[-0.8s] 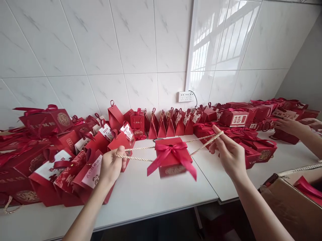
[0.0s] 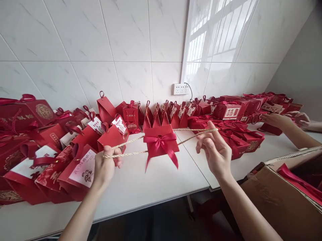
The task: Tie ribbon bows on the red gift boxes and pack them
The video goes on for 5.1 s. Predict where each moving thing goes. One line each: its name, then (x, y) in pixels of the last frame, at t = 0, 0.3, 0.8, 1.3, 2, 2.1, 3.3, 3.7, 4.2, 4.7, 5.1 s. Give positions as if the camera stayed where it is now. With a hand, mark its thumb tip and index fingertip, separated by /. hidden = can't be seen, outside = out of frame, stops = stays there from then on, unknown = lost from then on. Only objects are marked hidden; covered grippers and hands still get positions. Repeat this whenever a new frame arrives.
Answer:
red gift box with bow and gold cord handles: (161, 143) (167, 199) (162, 177) (161, 169) (160, 165) (159, 158) (159, 137) (159, 137) (155, 143) stops
left hand: (109, 142)/(116, 162) (104, 142)/(117, 163) (113, 156)/(114, 179) (122, 168)/(118, 181) (151, 159)/(144, 167) (150, 156)/(144, 163) (155, 150)/(152, 154) (153, 154)/(151, 159) (144, 140)/(142, 143) (157, 154)/(155, 157) (158, 154)/(157, 157)
right hand: (209, 135)/(207, 122) (218, 136)/(204, 136) (209, 148)/(206, 155) (199, 154)/(204, 165) (165, 176)/(166, 142) (164, 171)/(166, 139) (160, 146)/(165, 127) (161, 146)/(165, 127) (159, 151)/(160, 131) (156, 154)/(165, 132) (156, 154)/(166, 133)

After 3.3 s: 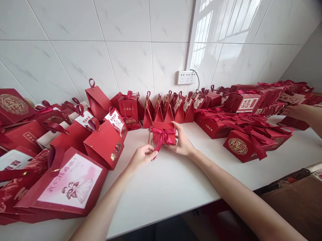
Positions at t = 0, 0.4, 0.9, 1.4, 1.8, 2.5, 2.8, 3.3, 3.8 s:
red gift box with bow and gold cord handles: (164, 134) (163, 134) (158, 141) stops
left hand: (158, 151)/(155, 154) (156, 155)/(154, 160) (145, 139)/(143, 142) (163, 157)/(161, 162) stops
right hand: (164, 145)/(171, 121) (165, 145)/(170, 122) (164, 151)/(165, 127) (161, 157)/(173, 129) stops

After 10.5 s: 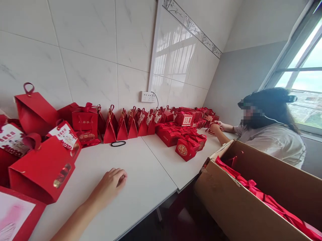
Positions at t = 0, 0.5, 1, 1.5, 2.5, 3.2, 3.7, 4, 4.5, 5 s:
red gift box with bow and gold emblem: (169, 136) (169, 136) (169, 136) (169, 137) (139, 151) (122, 177) (107, 155) (111, 157) (116, 158) (114, 158)
left hand: (125, 177)/(125, 182) (123, 180)/(125, 185) (125, 177)/(124, 183) (123, 176)/(123, 181) (117, 174)/(119, 177) (101, 160)/(107, 162) (83, 156)/(93, 149) (100, 157)/(97, 149) (111, 161)/(103, 149) (110, 162)/(100, 148)

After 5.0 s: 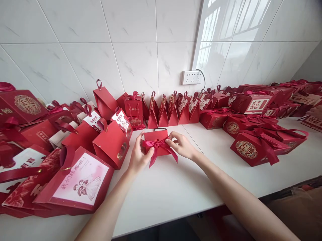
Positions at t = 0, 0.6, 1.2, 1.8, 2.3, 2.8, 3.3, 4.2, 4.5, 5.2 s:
red gift box with bow and gold emblem: (157, 144) (157, 145) (157, 145) (157, 144) (157, 144) (158, 142) (160, 140) (167, 131) (166, 131) (157, 140)
left hand: (153, 147)/(144, 133) (146, 142)/(143, 149) (146, 143)/(145, 150) (147, 143)/(144, 151) (154, 146)/(145, 149) (154, 146)/(148, 144) (154, 144)/(149, 143) (156, 151)/(153, 154) (149, 144)/(148, 147) (152, 143)/(145, 143)
right hand: (165, 140)/(170, 144) (165, 140)/(170, 144) (168, 137)/(173, 143) (161, 149)/(166, 132) (161, 157)/(162, 128) (161, 154)/(163, 127) (163, 152)/(165, 126) (169, 142)/(174, 119) (167, 143)/(174, 120) (161, 153)/(163, 127)

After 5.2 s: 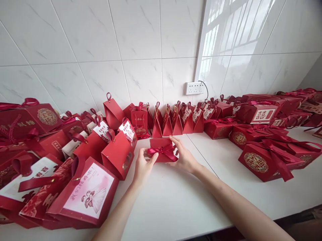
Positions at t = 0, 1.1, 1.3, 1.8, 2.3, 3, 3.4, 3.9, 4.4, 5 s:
red gift box with bow and gold emblem: (162, 150) (171, 141) (174, 139) (162, 150) (162, 149) (163, 147) (163, 148) (164, 149) (165, 151) (165, 152)
left hand: (157, 152)/(150, 152) (161, 161)/(157, 165) (158, 164)/(156, 168) (152, 152)/(150, 153) (164, 162)/(166, 164) (166, 164)/(165, 165) (165, 163)/(164, 166) (166, 165)/(165, 169) (170, 170)/(166, 172) (169, 170)/(165, 173)
right hand: (166, 163)/(168, 137) (172, 153)/(179, 130) (173, 150)/(183, 128) (165, 163)/(170, 136) (163, 165)/(172, 137) (165, 164)/(174, 136) (166, 163)/(175, 136) (166, 167)/(176, 136) (168, 171)/(178, 136) (167, 172)/(180, 138)

